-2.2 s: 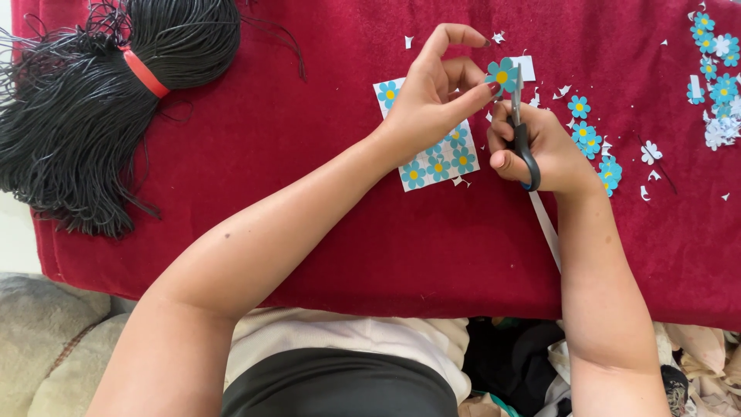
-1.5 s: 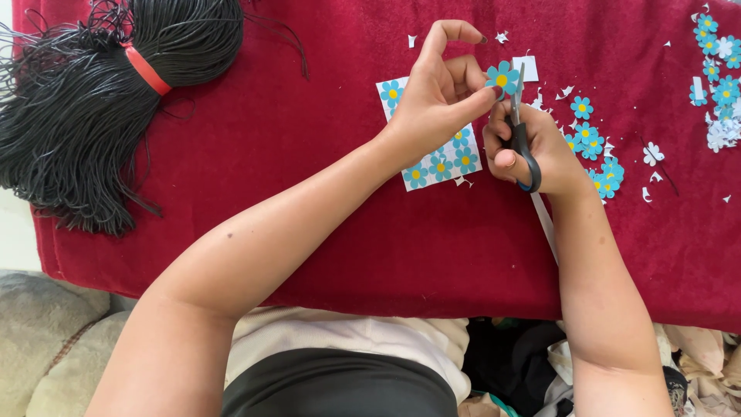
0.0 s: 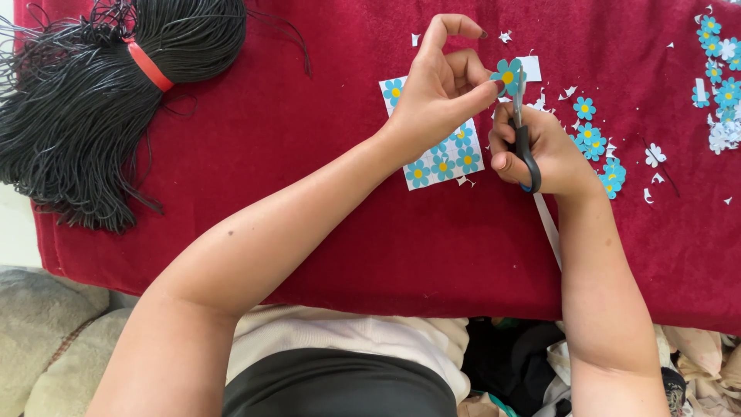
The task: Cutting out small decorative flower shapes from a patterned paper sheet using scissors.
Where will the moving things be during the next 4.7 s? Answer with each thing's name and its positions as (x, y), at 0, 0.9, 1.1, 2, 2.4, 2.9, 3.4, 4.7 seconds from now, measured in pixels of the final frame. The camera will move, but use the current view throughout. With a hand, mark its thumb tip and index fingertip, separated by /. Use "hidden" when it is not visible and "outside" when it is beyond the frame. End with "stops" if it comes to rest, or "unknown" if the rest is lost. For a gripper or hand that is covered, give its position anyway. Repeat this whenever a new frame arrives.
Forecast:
black-handled scissors: (521, 130) (520, 133) (518, 133) (517, 133) (541, 119) (575, 92) (561, 102) (521, 141)
blue paper flower cutout: (508, 78) (508, 79) (508, 79) (507, 79) (492, 43) (522, 94) (510, 69) (517, 85)
left hand: (495, 86)/(482, 40) (496, 85)/(479, 35) (496, 85)/(477, 35) (495, 84)/(476, 34) (484, 49)/(486, 25) (516, 89)/(531, 71) (503, 74)/(525, 47) (506, 90)/(534, 69)
right hand: (489, 155)/(514, 145) (487, 163)/(514, 150) (488, 160)/(513, 148) (485, 158)/(512, 148) (497, 151)/(517, 133) (519, 103)/(552, 96) (569, 113)/(537, 115) (509, 173)/(511, 149)

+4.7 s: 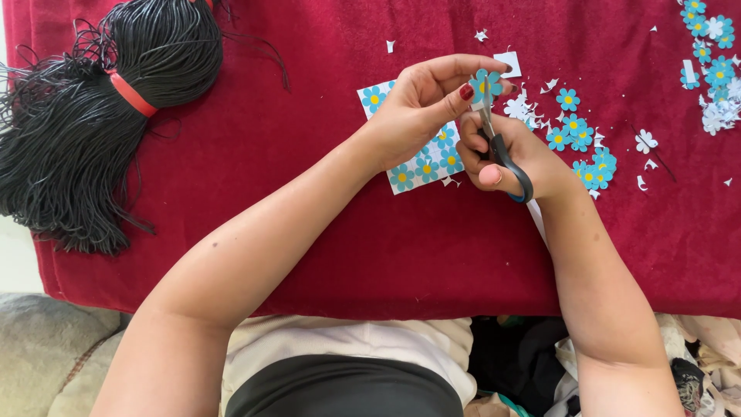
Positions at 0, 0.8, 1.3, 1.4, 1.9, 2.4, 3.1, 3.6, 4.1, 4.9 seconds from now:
black-handled scissors: (494, 141) (494, 139) (495, 136) (495, 137) (493, 135) (503, 122) (491, 129) (497, 127) stops
blue paper flower cutout: (485, 87) (485, 84) (485, 81) (485, 82) (485, 81) (469, 58) (478, 86) (481, 94) stops
left hand: (472, 93)/(502, 69) (475, 91)/(498, 64) (478, 95)/(495, 58) (476, 94)/(496, 58) (478, 93)/(495, 57) (464, 74)/(476, 32) (473, 85)/(461, 70) (480, 93)/(467, 75) (482, 95)/(465, 85) (484, 96)/(464, 92)
right hand: (482, 174)/(488, 150) (473, 171)/(489, 150) (474, 168)/(490, 148) (473, 169)/(490, 148) (469, 166)/(489, 148) (492, 152)/(492, 134) (469, 159)/(483, 135) (481, 159)/(487, 134) (485, 161)/(446, 111) (478, 159)/(465, 130)

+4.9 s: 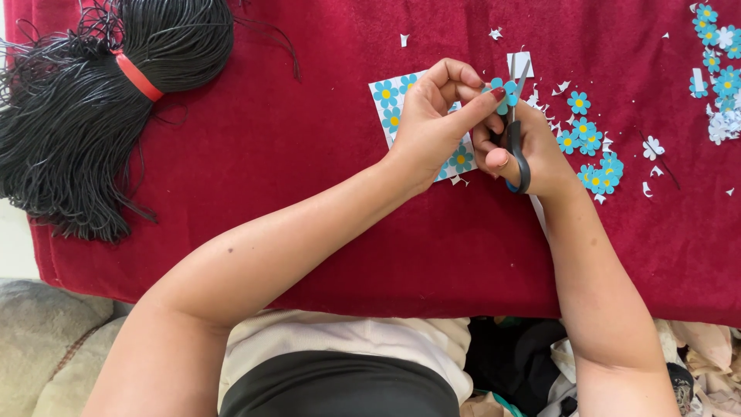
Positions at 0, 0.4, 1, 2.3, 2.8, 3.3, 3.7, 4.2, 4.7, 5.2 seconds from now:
black-handled scissors: (513, 125) (512, 125) (512, 124) (518, 128) (517, 128) (516, 129) (514, 130) (557, 93) (632, 79) outside
blue paper flower cutout: (500, 95) (502, 96) (505, 95) (500, 92) (497, 87) (497, 86) (496, 85) (498, 78) (555, 95) hidden
left hand: (501, 94)/(480, 89) (502, 94)/(481, 92) (503, 95)/(481, 95) (498, 89)/(472, 70) (495, 85)/(472, 62) (493, 84)/(471, 60) (493, 80)/(470, 57) (500, 75)/(477, 64) (473, 59)/(490, 55) (461, 69)/(484, 52)
right hand: (493, 158)/(478, 128) (491, 157)/(483, 125) (492, 155)/(482, 131) (486, 155)/(510, 140) (486, 157)/(511, 142) (485, 157)/(509, 143) (481, 161)/(508, 145) (521, 107)/(540, 99) (560, 88)/(609, 82) (740, 159)/outside

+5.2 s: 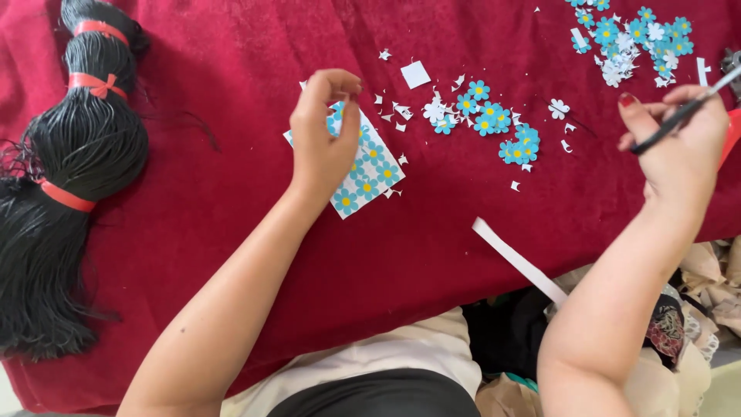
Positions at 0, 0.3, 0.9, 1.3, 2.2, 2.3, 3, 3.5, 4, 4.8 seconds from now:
black-handled scissors: (689, 109) (702, 110) (670, 23) (699, 37) (541, 215) (556, 218) (582, 220) (543, 199) (437, 131) (367, 138)
small flower-printed paper square: (416, 74) (416, 74) (416, 74) (416, 74) (416, 74) (416, 74) (412, 73) (408, 72) (367, 95) (340, 88)
long white paper strip: (520, 263) (520, 263) (535, 259) (509, 259) (471, 191) stops
left hand: (349, 101)/(359, 84) (439, 183)/(467, 173) (489, 273)/(546, 307) (492, 264)/(520, 237) (412, 117)/(418, 86) (405, 96)/(409, 78) (398, 70)/(417, 64) (400, 83)/(414, 44) (357, 94)/(373, 59) (339, 98)/(334, 65)
right hand: (625, 99)/(661, 99) (657, 79)/(697, 91) outside outside/(696, 6) (501, 185)/(546, 186) (517, 185)/(567, 199) (533, 189)/(591, 203) (505, 187)/(557, 172) (405, 157)/(408, 98) (371, 158)/(340, 150)

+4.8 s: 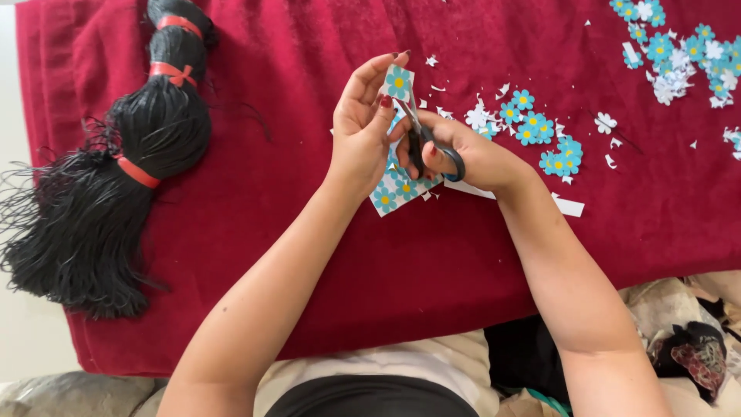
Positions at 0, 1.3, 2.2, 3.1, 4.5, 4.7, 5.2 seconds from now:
black-handled scissors: (421, 132) (427, 129) (427, 123) (463, 143) (426, 116) (430, 115) (413, 75)
small flower-printed paper square: (398, 83) (391, 117) (379, 84) (401, 80) (392, 63) (407, 75) (394, 35)
left hand: (396, 93)/(394, 61) (387, 108)/(386, 67) (376, 89)/(363, 75) (397, 78)/(402, 61) (381, 67)/(356, 35) (398, 74)/(378, 42) (388, 42)/(363, 11)
right hand: (427, 150)/(391, 143) (428, 155)/(402, 137) (434, 156)/(409, 142) (458, 170)/(437, 148) (436, 144)/(420, 115) (434, 146)/(423, 113) (414, 104)/(412, 79)

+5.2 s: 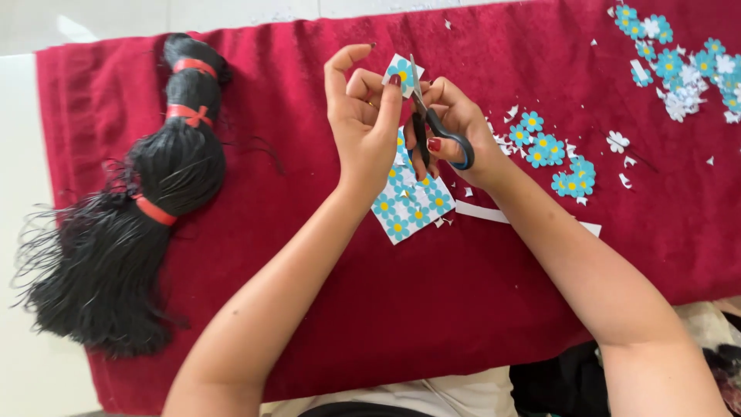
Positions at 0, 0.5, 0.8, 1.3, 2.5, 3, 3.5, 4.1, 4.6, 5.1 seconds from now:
black-handled scissors: (424, 114) (423, 141) (424, 144) (425, 140) (429, 134) stops
small flower-printed paper square: (403, 75) (399, 102) (401, 104) (403, 103) (396, 102) (408, 103) (403, 105) (401, 103) (403, 104) (407, 105)
left hand: (398, 83)/(373, 56) (396, 106)/(373, 82) (399, 109)/(376, 70) (398, 107)/(398, 83) (395, 104)/(388, 89) (404, 103)/(394, 88) (404, 108)/(380, 80) (406, 108)/(374, 81) (408, 109)/(374, 82) (412, 110)/(374, 83)
right hand: (426, 143)/(423, 116) (428, 171)/(427, 141) (430, 174)/(427, 142) (432, 171)/(427, 139) (444, 165)/(425, 134) (438, 167)/(425, 135) (435, 162)/(432, 133) (437, 165)/(410, 132) (437, 169)/(421, 153) (442, 171)/(415, 138)

